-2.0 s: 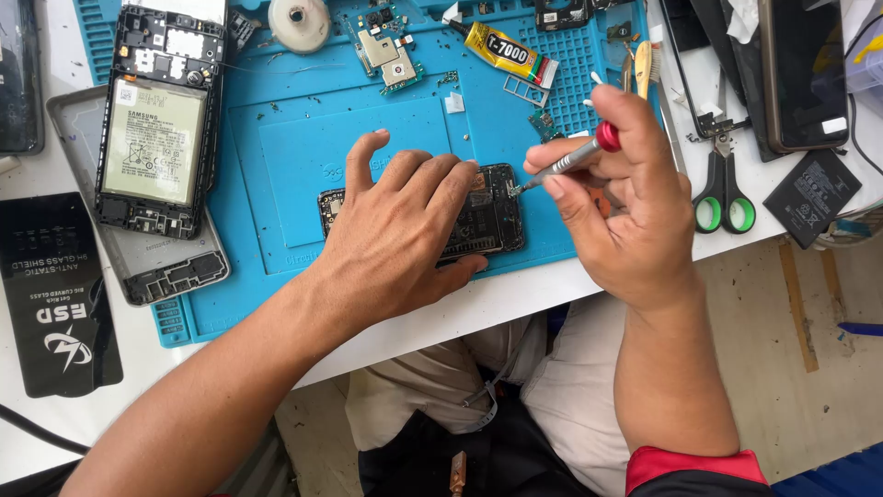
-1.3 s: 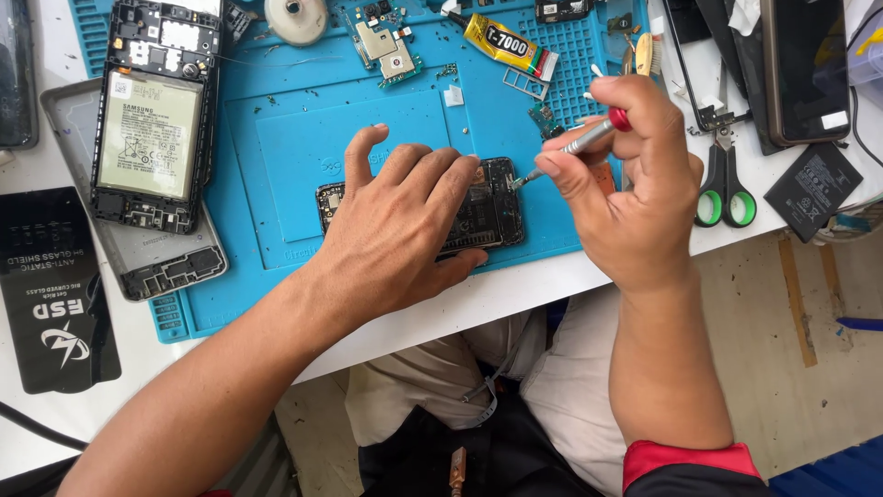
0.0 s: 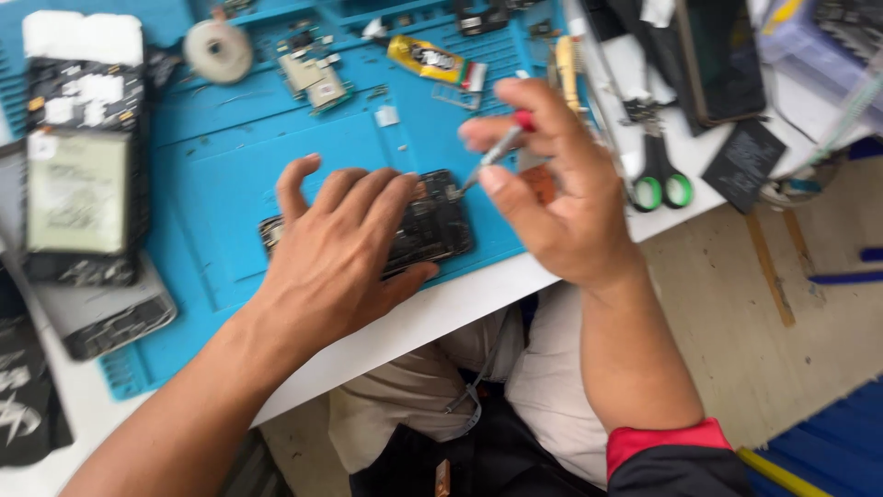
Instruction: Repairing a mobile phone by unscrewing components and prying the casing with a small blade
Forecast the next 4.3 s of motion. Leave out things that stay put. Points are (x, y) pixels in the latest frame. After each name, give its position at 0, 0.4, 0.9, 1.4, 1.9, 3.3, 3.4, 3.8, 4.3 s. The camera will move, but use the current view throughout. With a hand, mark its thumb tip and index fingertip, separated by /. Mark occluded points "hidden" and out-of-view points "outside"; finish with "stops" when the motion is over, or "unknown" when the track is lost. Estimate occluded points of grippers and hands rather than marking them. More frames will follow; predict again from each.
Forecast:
silver screwdriver with red cap: (498, 149) (480, 172) (461, 201) (442, 231) (443, 229) (500, 180) (502, 178) (524, 170) (533, 163)
opened phone with exposed internals and copper foil: (373, 231) (396, 225) (400, 231) (402, 234) (403, 235) (374, 233) (373, 234) (359, 235) (329, 248)
left hand: (431, 267)/(415, 188) (449, 274)/(448, 204) (444, 278)/(470, 222) (443, 277)/(468, 226) (447, 278)/(457, 233) (425, 276)/(388, 180) (424, 279)/(390, 183) (419, 279)/(380, 184) (404, 273)/(366, 190)
right hand: (488, 170)/(504, 91) (479, 190)/(470, 133) (441, 250)/(422, 201) (447, 255)/(431, 204) (451, 252)/(446, 198) (487, 198)/(519, 140) (489, 195)/(524, 134) (509, 184)/(563, 118) (521, 169)/(582, 109)

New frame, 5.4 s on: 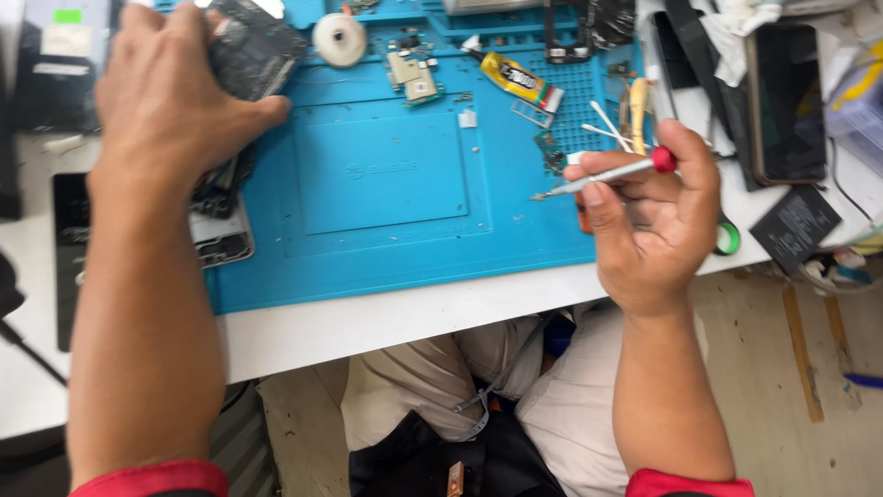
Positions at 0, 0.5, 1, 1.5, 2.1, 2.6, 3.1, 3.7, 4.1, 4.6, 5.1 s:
silver screwdriver with red cap: (607, 175) (612, 178) (604, 181) (522, 210) (475, 160) (490, 197) (486, 194) (481, 187) (471, 194) (481, 206) (481, 206)
opened phone with exposed internals and copper foil: (237, 62) (254, 63) (267, 63) (227, 97) stops
black smartphone with DEATH LESS stickers: hidden hidden hidden hidden hidden hidden hidden outside (839, 292) (696, 225) (439, 182)
right hand: (593, 186)/(662, 129) (598, 191)/(660, 133) (594, 195)/(648, 143) (505, 217)/(538, 208) (663, 194)/(687, 184) (569, 225)/(566, 192) outside outside (742, 283)/(733, 214) (609, 295)/(570, 212) (428, 295)/(469, 164)

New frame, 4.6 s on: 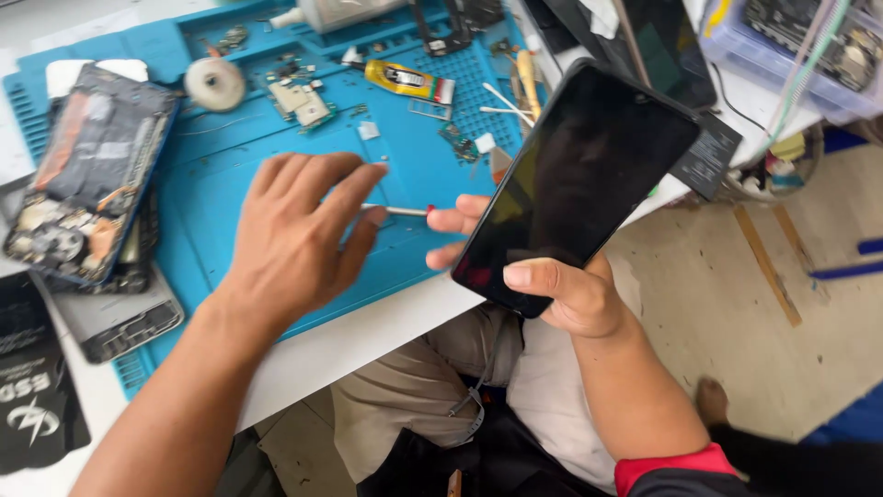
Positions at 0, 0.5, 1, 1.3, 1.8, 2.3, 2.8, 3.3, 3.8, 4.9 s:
silver screwdriver with red cap: (390, 210) (390, 210) (390, 210) (390, 210) (395, 202) (400, 193) (404, 186) (382, 208) stops
black smartphone with DEATH LESS stickers: (577, 186) (325, 207) (309, 181) (277, 181) (251, 182) (261, 177) (285, 177) (288, 180) (321, 165) (277, 228)
left hand: (383, 207)/(383, 169) (374, 259)/(366, 169) (304, 225)/(334, 177) (268, 218)/(328, 163) (207, 190)/(314, 119) (276, 208)/(298, 103) (310, 220)/(320, 114) (298, 231)/(333, 124) (327, 201)/(308, 129) (211, 171)/(355, 126)
right hand: (516, 274)/(465, 203) (350, 320)/(356, 181) (355, 316)/(374, 179) (407, 248)/(404, 178) (390, 225)/(392, 218) (446, 205)/(442, 188) (456, 203)/(457, 182) (446, 212)/(454, 177) (361, 262)/(357, 219) (303, 317)/(305, 273)

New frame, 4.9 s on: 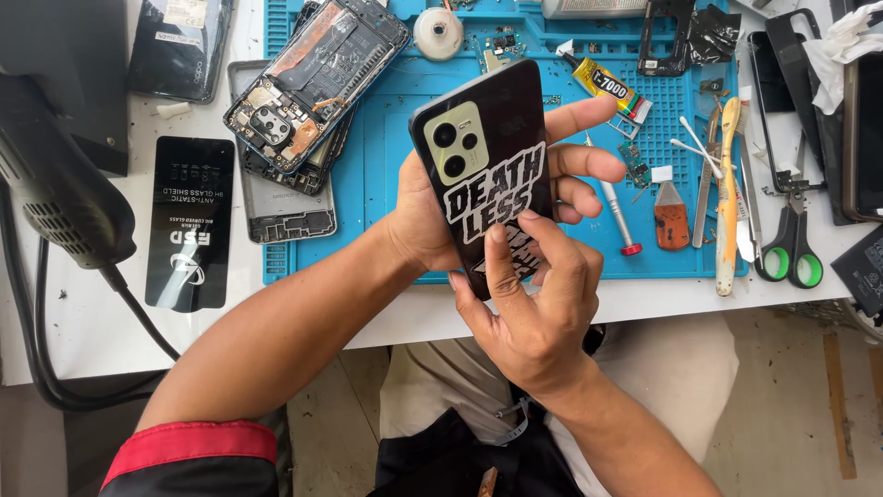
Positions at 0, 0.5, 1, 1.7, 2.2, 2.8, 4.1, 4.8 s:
black smartphone with DEATH LESS stickers: (491, 177) (488, 183) (516, 162) (573, 125) (576, 128) stops
left hand: (487, 104)/(612, 108) (506, 101)/(621, 124) (498, 103)/(564, 72) (475, 82)/(570, 63) (482, 84)/(574, 67) (480, 86)/(571, 69) (479, 86)/(572, 69) (555, 178)/(548, 62)
right hand: (456, 267)/(493, 228) (452, 267)/(486, 236) (509, 256)/(533, 198) (583, 216)/(566, 171) (556, 245)/(567, 179) (539, 250)/(564, 185) (533, 246)/(626, 151) (539, 243)/(622, 155)

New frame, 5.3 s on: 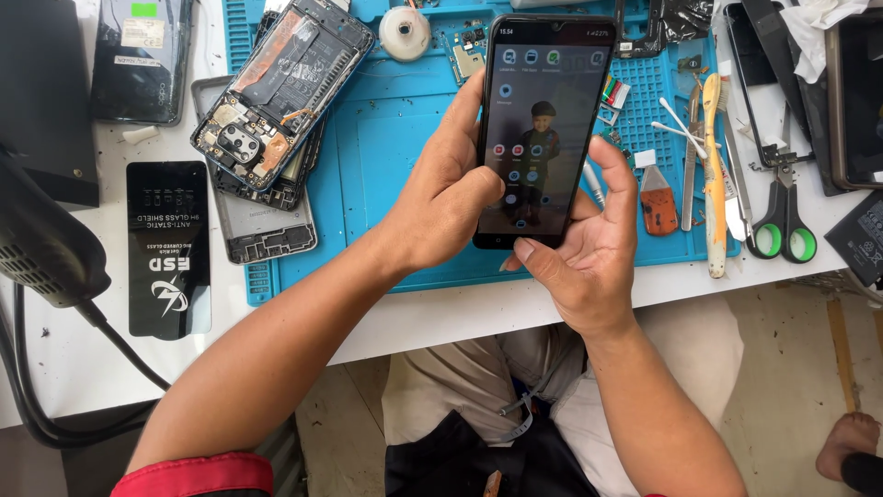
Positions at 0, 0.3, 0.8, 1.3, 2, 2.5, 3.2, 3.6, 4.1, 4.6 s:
left hand: (492, 183)/(526, 63) (491, 177)/(525, 62) (536, 173)/(526, 71) (528, 181)/(526, 75) (534, 188)/(540, 84) (507, 192)/(530, 79) (518, 198)/(549, 91) (504, 193)/(526, 81) (525, 187)/(524, 80) (494, 191)/(520, 81)

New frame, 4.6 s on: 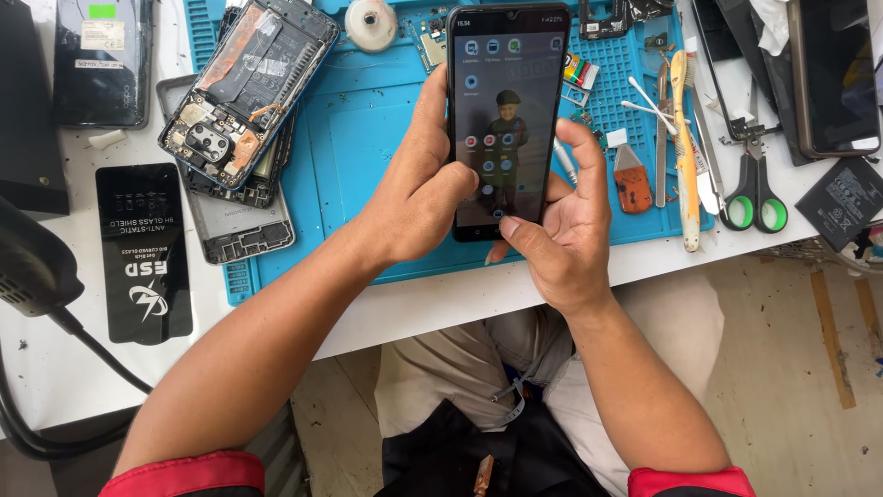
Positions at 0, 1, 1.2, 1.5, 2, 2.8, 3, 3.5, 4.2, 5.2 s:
black smartphone with DEATH LESS stickers: (505, 121) (504, 122) (506, 123) (509, 123) (514, 122) (490, 136) (492, 133) (491, 136) (489, 134) (503, 152)
left hand: (464, 172)/(483, 61) (462, 177)/(485, 68) (461, 181)/(483, 65) (460, 185)/(477, 61) (463, 184)/(492, 71) (456, 163)/(478, 88) (455, 165)/(479, 89) (460, 157)/(479, 91) (456, 154)/(478, 85) (540, 226)/(466, 48)
right hand: (504, 219)/(561, 128) (540, 228)/(562, 125) (537, 228)/(560, 126) (533, 232)/(557, 134) (531, 233)/(566, 137) (501, 239)/(536, 159) (501, 240)/(541, 161) (498, 240)/(538, 158) (501, 239)/(534, 161) (548, 177)/(538, 176)

